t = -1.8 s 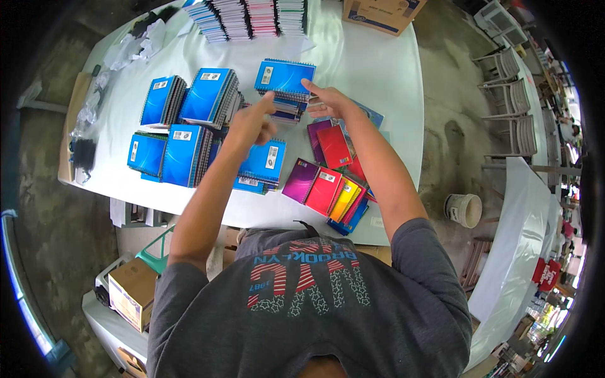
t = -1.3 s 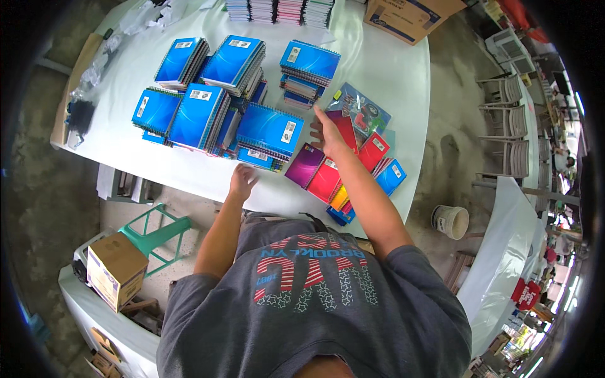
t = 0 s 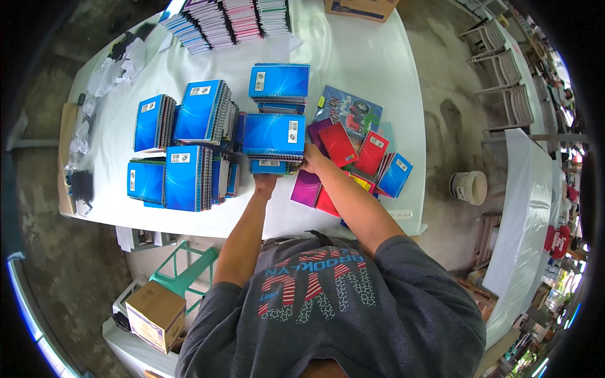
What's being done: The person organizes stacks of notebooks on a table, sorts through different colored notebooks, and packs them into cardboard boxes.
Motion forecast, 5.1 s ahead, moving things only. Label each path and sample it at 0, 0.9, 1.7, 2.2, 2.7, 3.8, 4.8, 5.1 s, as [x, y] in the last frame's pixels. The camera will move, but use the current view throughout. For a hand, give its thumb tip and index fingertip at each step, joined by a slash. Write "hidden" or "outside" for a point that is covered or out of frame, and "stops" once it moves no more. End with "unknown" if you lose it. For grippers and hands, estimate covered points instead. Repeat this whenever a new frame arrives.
bunch of small multicolored notebooks: [323, 194] [334, 191] [340, 193] [330, 186] [286, 210] [339, 259] [302, 213] [301, 212]
small purple notebook: [306, 187] [310, 178] [329, 182] [326, 186] [322, 189] [340, 223] hidden hidden
left hand: [280, 166]/[270, 154] [320, 193]/[300, 170] [338, 197]/[312, 174] [332, 194]/[304, 178] [280, 211]/[279, 201] [315, 254]/[324, 240] [298, 221]/[287, 193] [300, 220]/[289, 198]
right hand: [295, 141]/[286, 145] [368, 207]/[379, 201] [345, 200]/[357, 192] [332, 200]/[331, 183] [325, 191]/[335, 181] [345, 212]/[327, 200] [301, 223]/[306, 193] [301, 219]/[305, 195]

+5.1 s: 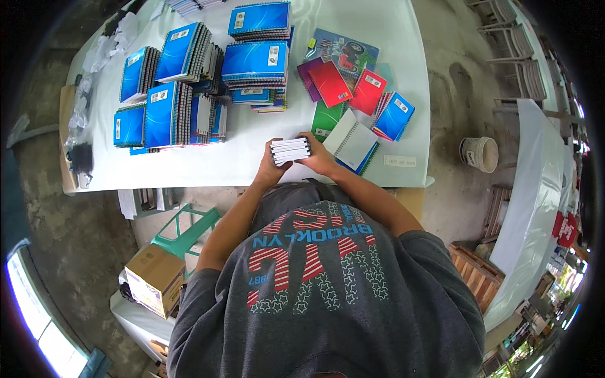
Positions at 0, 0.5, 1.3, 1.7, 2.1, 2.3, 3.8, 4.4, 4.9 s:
bunch of small multicolored notebooks: [290, 150] [290, 155] [281, 155] [280, 149] [277, 147] [285, 151] [304, 156] [297, 152] [289, 155]
small blue spiral notebook: [354, 144] [354, 144] [358, 154] [358, 155] [302, 156] [316, 148] hidden [301, 161] [294, 161]
left hand: [292, 163]/[281, 139] [292, 163]/[283, 144] [284, 168]/[273, 154] [284, 159]/[273, 146] [281, 154]/[286, 149] [292, 158]/[291, 147] [304, 165]/[294, 143] [299, 172]/[290, 154] [290, 169]/[284, 158]
right hand: [293, 161]/[297, 136] [300, 161]/[300, 141] [352, 148]/[346, 140] [355, 145]/[351, 140] [317, 165]/[311, 156] [313, 148]/[333, 117] [307, 165]/[309, 139] [327, 169]/[332, 138] [345, 170]/[343, 154]

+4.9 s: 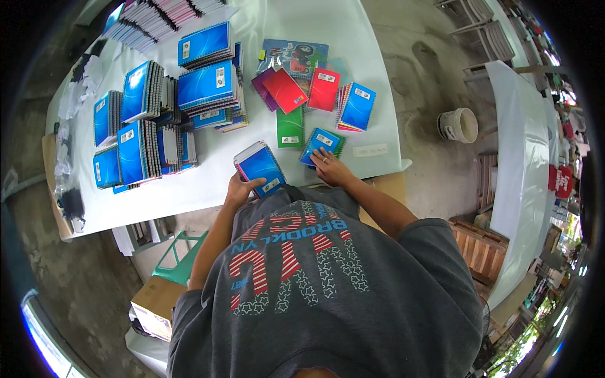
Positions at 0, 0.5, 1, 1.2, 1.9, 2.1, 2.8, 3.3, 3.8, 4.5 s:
bunch of small multicolored notebooks: [259, 167] [256, 167] [255, 153] [264, 153] [271, 157] [271, 163] stops
small blue spiral notebook: [263, 172] [258, 169] [255, 150] [265, 150] hidden hidden hidden hidden hidden hidden
small blue spiral notebook: [322, 147] [310, 134] [274, 171] [277, 173] [270, 171] hidden hidden hidden [228, 169] [226, 156]
left hand: [263, 180]/[255, 171] [260, 177]/[254, 171] [256, 168]/[259, 162] [265, 172]/[267, 165] [268, 178]/[261, 153] [271, 181]/[258, 152] [275, 176]/[261, 156] [273, 178]/[261, 158] [226, 178]/[217, 164] [273, 178]/[263, 160]
right hand: [318, 170]/[312, 155] [327, 136]/[325, 129] [278, 171]/[278, 147] [272, 166]/[277, 144] [275, 170]/[280, 139] [279, 179]/[275, 144] [280, 179]/[278, 150] [283, 176]/[279, 150] stops

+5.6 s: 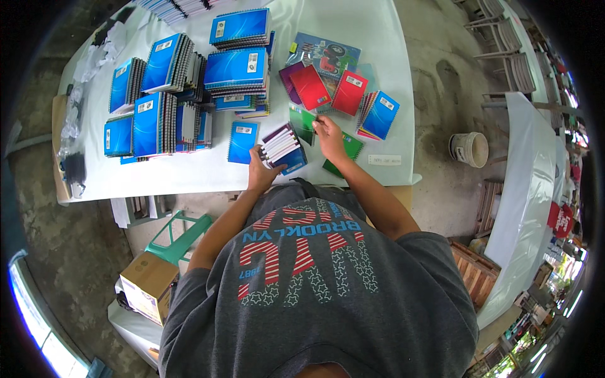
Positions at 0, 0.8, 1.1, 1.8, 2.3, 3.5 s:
bunch of small multicolored notebooks: [282, 149] [291, 171] [288, 169] [290, 176] [292, 174] [286, 162]
small green spiral notebook: [302, 123] [293, 123] [296, 151] [299, 158] [295, 160] hidden
left hand: [284, 166]/[262, 147] [288, 181]/[280, 163] [288, 176]/[269, 149] [289, 181]/[282, 161] [285, 181]/[282, 163] [287, 173]/[275, 149]
right hand: [313, 123]/[313, 119] [313, 133]/[314, 125] [311, 153]/[309, 149] [301, 143]/[294, 139] [288, 132]/[292, 120] [294, 175]/[290, 142]

